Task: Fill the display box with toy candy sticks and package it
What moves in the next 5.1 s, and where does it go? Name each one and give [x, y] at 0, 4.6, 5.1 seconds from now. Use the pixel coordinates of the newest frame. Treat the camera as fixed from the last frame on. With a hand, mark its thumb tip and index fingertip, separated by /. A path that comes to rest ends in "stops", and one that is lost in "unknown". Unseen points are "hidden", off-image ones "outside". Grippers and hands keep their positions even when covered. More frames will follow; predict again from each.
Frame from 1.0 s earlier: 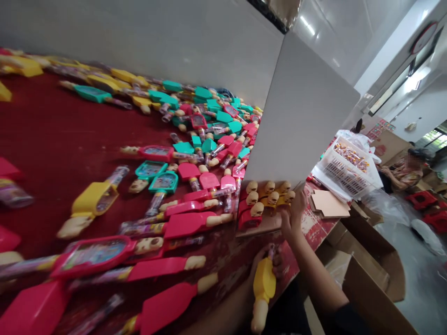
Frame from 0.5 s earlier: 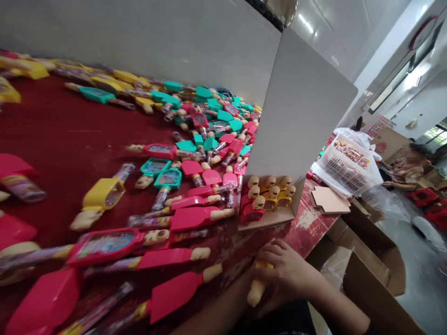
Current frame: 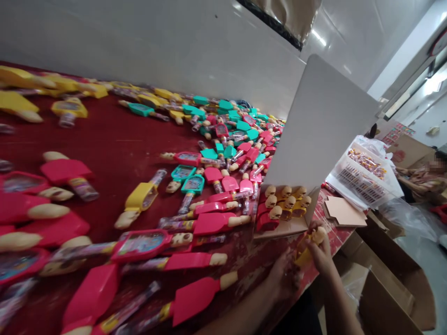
yellow toy candy stick: [306, 251] [285, 218] [285, 218]
yellow toy candy stick: [141, 196] [306, 232] [303, 216]
right hand: [308, 238]/[311, 230] [312, 228]/[314, 234] [307, 212]/[310, 213]

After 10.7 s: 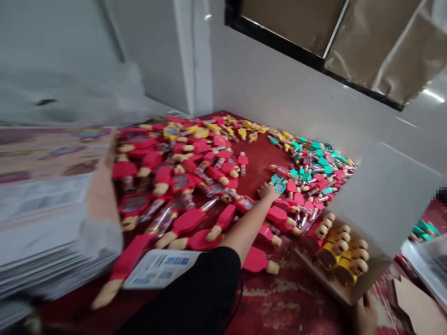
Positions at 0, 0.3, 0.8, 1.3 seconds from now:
green toy candy stick: [280, 187] [279, 188] [291, 182] outside
left hand: [279, 191]/[272, 186] [278, 195]/[271, 185] [293, 194]/[283, 183] [390, 321]/[385, 294]

